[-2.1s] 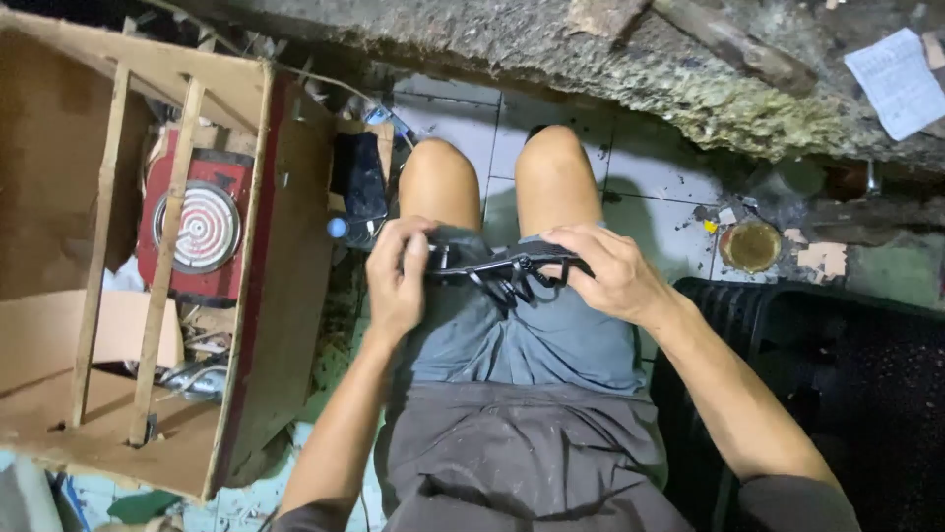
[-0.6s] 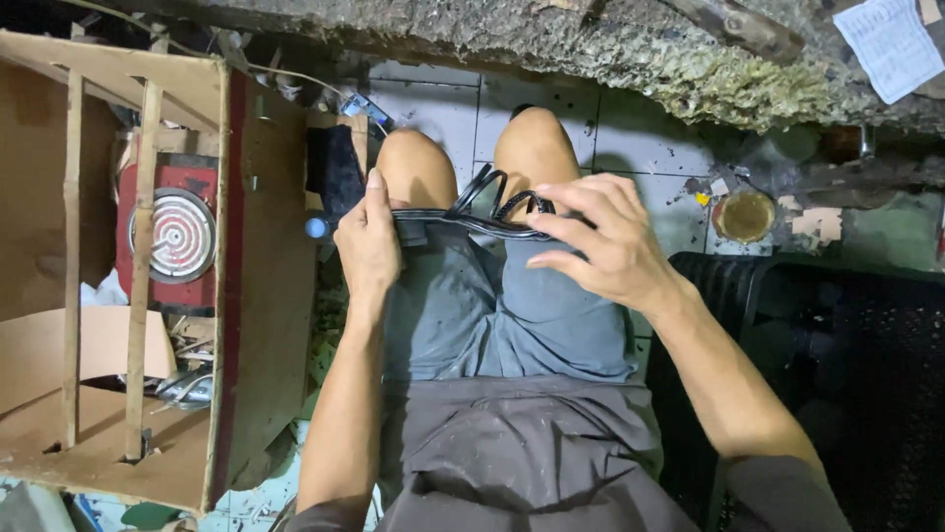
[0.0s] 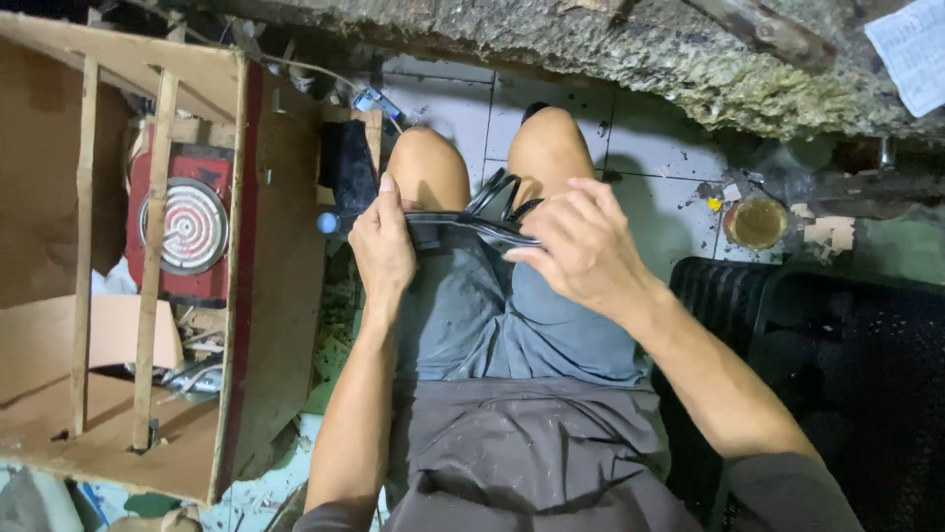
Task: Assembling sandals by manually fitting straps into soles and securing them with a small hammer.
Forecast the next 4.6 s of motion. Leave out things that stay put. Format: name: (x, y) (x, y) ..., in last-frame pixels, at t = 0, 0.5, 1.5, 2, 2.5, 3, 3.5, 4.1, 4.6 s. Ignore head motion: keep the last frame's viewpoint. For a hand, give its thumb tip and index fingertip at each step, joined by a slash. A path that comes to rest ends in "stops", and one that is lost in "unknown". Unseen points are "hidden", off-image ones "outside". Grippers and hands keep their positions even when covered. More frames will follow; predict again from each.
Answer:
black strappy sandal with outsole: (470, 223) (534, 276) (761, 470) (762, 403) (782, 393) hidden hidden hidden hidden
black strappy sandal upper with pink underside: hidden hidden hidden hidden hidden hidden outside outside (237, 240)
left hand: (389, 177)/(421, 207) (463, 303)/(467, 289) (767, 437)/(846, 392) (644, 314)/(649, 288) (502, 308)/(506, 286) (476, 286)/(484, 266) (440, 260)/(447, 246) (445, 231)/(459, 216) (240, 264)/(222, 238)
right hand: (506, 248)/(530, 233) (525, 302)/(569, 242) (748, 454)/(712, 415) (805, 387)/(783, 396) (757, 379)/(765, 393) (943, 186)/outside outside outside (368, 301)/(354, 263)

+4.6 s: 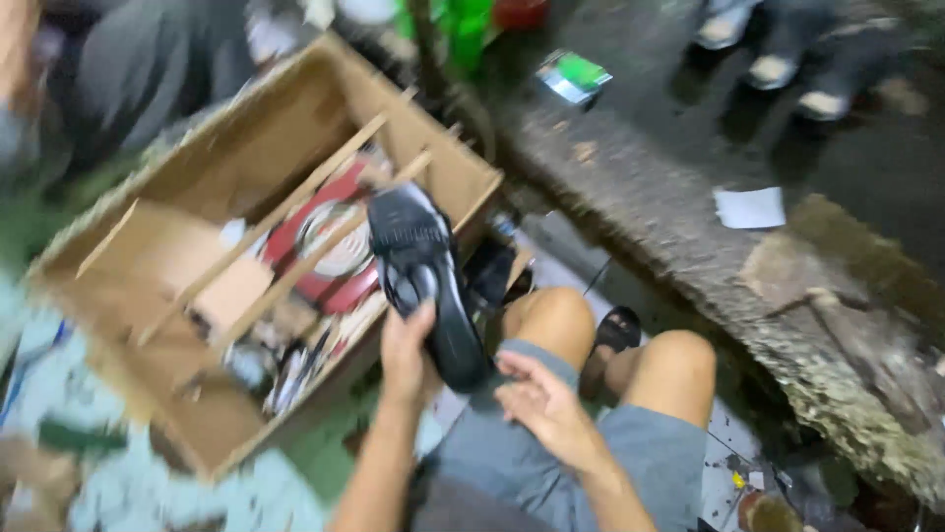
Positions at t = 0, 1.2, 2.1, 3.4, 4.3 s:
black strappy sandal upper with pink underside: (428, 288) (311, 180) (316, 188) stops
black strappy sandal upper: (845, 77) (845, 77) (845, 77) (183, 263) (228, 263)
left hand: (432, 309)/(423, 281) (377, 211)/(358, 199) (291, 287)/(280, 273) (226, 288)/(163, 280) (246, 270)/(195, 271)
right hand: (503, 396)/(500, 358) (570, 435)/(562, 427) (783, 115)/(845, 93) (590, 413)/(587, 400) (568, 435)/(572, 418)

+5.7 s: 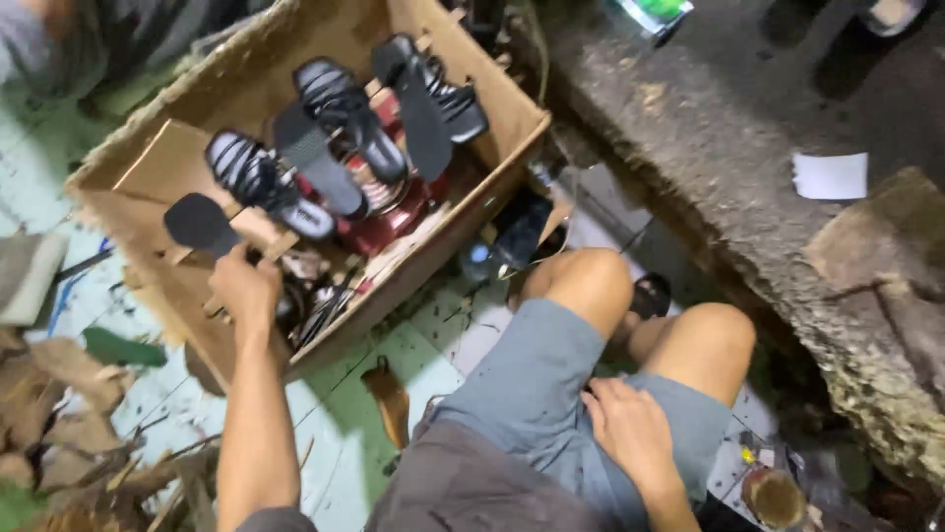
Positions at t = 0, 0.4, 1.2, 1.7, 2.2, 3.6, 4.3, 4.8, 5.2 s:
black heeled outsole: (211, 233) (229, 217) (235, 227) (240, 233) (240, 233) (240, 233) hidden hidden hidden
black heeled outsole: (413, 111) (413, 111) (413, 111) (413, 111) (413, 111) (428, 99) (473, 130) hidden hidden
left hand: (259, 267)/(255, 248) (298, 222)/(271, 198) (675, 343)/(676, 323) (667, 342)/(677, 327) (380, 223)/(378, 235) (437, 173)/(449, 130) (454, 243)/(453, 233) (686, 392)/(697, 386) (665, 381)/(672, 372)
right hand: (586, 397)/(591, 387) (591, 394)/(595, 389) (622, 423)/(628, 429) (604, 414)/(607, 424) (592, 402)/(595, 408) (683, 368)/(680, 369) outside outside outside

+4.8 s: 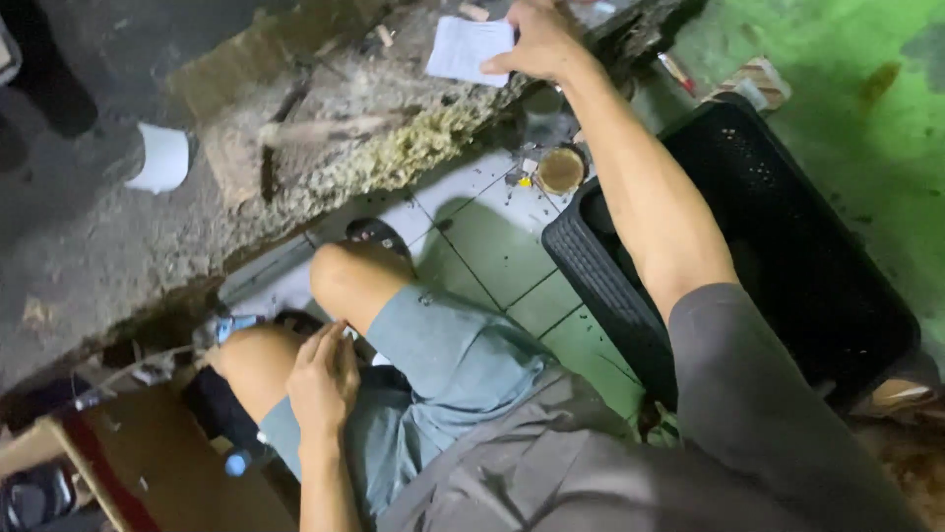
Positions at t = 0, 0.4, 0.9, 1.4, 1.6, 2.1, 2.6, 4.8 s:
white printed paper slip: (470, 50) (654, 157) (710, 331) (698, 322) (694, 326) (698, 325) (719, 291) hidden
left hand: (346, 338)/(345, 324) (343, 345)/(338, 334) (342, 344)/(335, 331) (331, 361)/(328, 349) (330, 363)/(328, 353) (340, 353)/(339, 342) (344, 351)/(340, 344) outside
right hand: (486, 69)/(507, 36) (686, 164)/(685, 158) (730, 345)/(731, 347) (693, 346)/(692, 339) (658, 338)/(660, 334) (656, 336)/(662, 317) (713, 307)/(712, 298) unknown

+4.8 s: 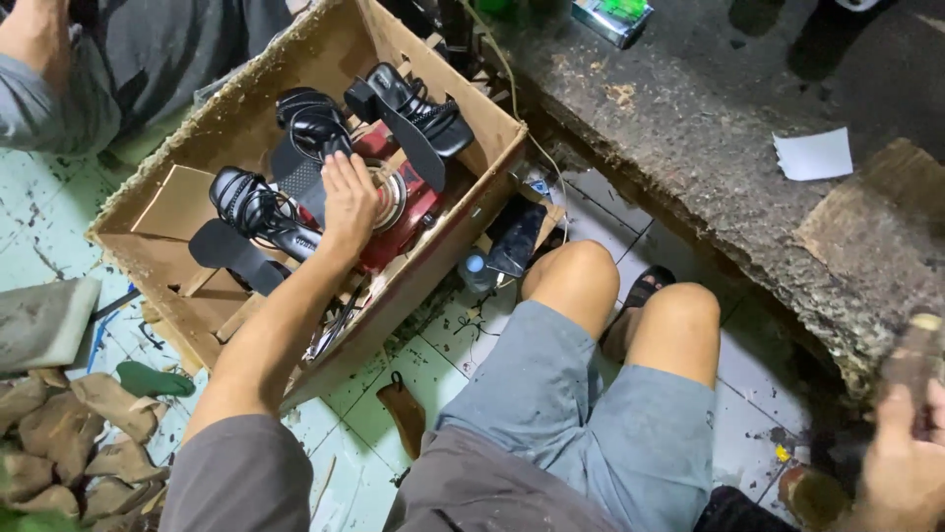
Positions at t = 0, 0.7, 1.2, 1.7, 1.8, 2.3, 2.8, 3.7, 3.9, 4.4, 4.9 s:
black strappy sandal upper with pink underside: (317, 136) (534, 322) (622, 416) (629, 419) (625, 422) (617, 415) (624, 418) (620, 426) stops
small wooden-handled hammer: hidden (765, 446) (741, 485) (736, 446) (746, 447) (760, 407) (704, 419) (712, 392) (735, 345) (676, 418) (679, 397)
left hand: (343, 186)/(357, 154) (515, 271)/(496, 247) (659, 359)/(657, 346) (671, 365)/(671, 350) (669, 366)/(670, 350) (663, 364)/(668, 349) (681, 377)/(687, 358) (674, 377)/(678, 364) (679, 386)/(684, 371) (669, 383)/(672, 371) (669, 375)/(673, 372)

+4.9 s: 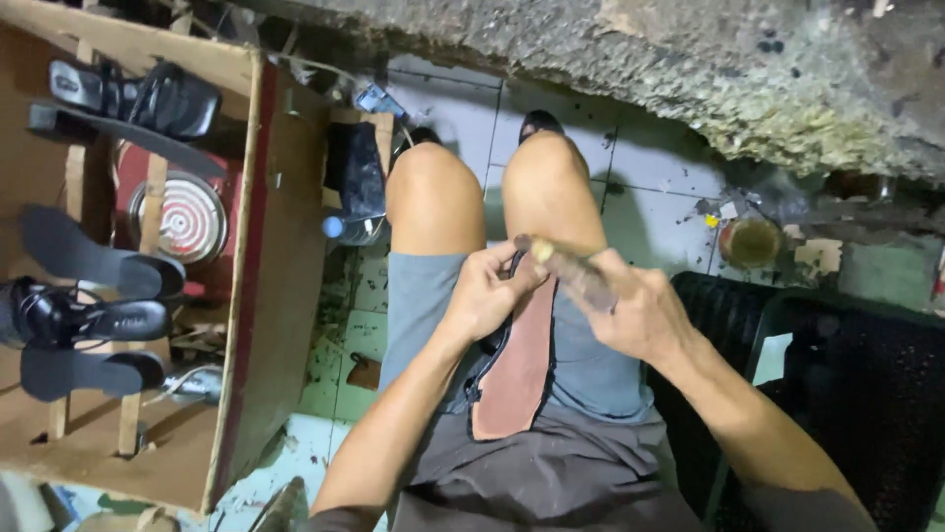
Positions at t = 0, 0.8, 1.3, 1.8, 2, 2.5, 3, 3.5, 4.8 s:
black strappy sandal upper with pink underside: (515, 344) (426, 173) (461, 199) (517, 289) (516, 289) (535, 307) (536, 309) (534, 311) (539, 317)
small wooden-handled hammer: (570, 272) (664, 300) (620, 323) (669, 314) (643, 296) (616, 326) (618, 294) (611, 300) (609, 263)
left hand: (541, 267)/(544, 262) (447, 280)/(420, 247) (540, 306)/(517, 285) (531, 365)/(517, 352) (474, 252)/(442, 225) (541, 239)/(533, 211) (543, 250)/(536, 220) (546, 255)/(545, 228) (561, 261)/(557, 252)
right hand: (578, 290)/(592, 287) (657, 322)/(637, 329) (615, 338)/(616, 343) (661, 332)/(643, 353) (642, 319)/(629, 338) (611, 330)/(617, 328) (610, 301)/(619, 304) (617, 302)/(615, 304) (606, 275)/(613, 283)

